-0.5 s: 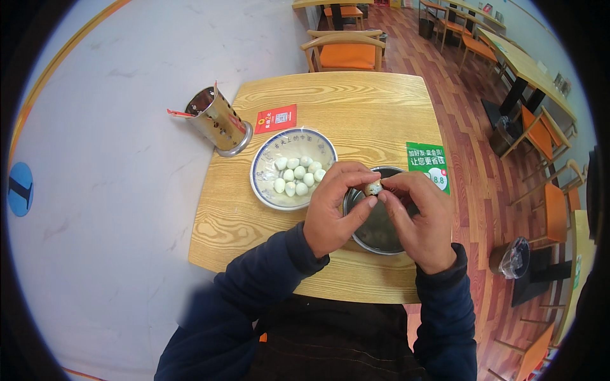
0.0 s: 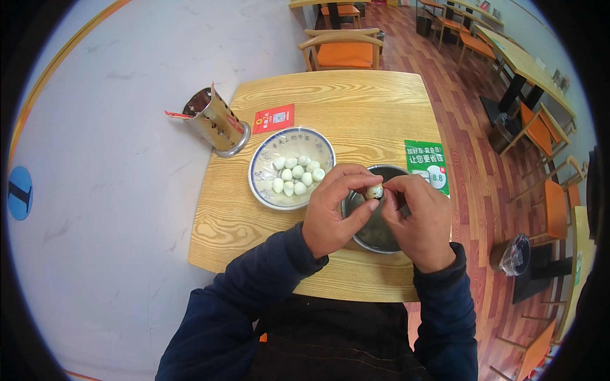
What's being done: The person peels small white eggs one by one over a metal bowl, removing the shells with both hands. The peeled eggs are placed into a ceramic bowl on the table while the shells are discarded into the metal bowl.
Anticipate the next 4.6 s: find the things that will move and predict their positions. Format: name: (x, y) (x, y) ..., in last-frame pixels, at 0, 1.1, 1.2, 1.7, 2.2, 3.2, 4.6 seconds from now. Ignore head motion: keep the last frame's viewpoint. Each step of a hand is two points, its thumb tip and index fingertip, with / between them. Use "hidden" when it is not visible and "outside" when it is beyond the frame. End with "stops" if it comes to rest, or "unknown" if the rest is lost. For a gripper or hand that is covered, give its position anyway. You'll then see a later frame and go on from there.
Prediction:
small speckled quail egg: (375, 191) (379, 201) (376, 200) (369, 186) (371, 191) (366, 177) (375, 192)
left hand: (372, 205)/(377, 178) (366, 208)/(379, 196) (368, 209)/(378, 196) (364, 194)/(368, 174) (374, 203)/(371, 185) (360, 185)/(364, 165) (370, 201)/(374, 181)
right hand: (386, 192)/(391, 187) (397, 195)/(402, 187) (401, 192)/(403, 185) (386, 199)/(391, 194) (382, 196)/(387, 188) (387, 196)/(391, 184) (397, 199)/(395, 191)

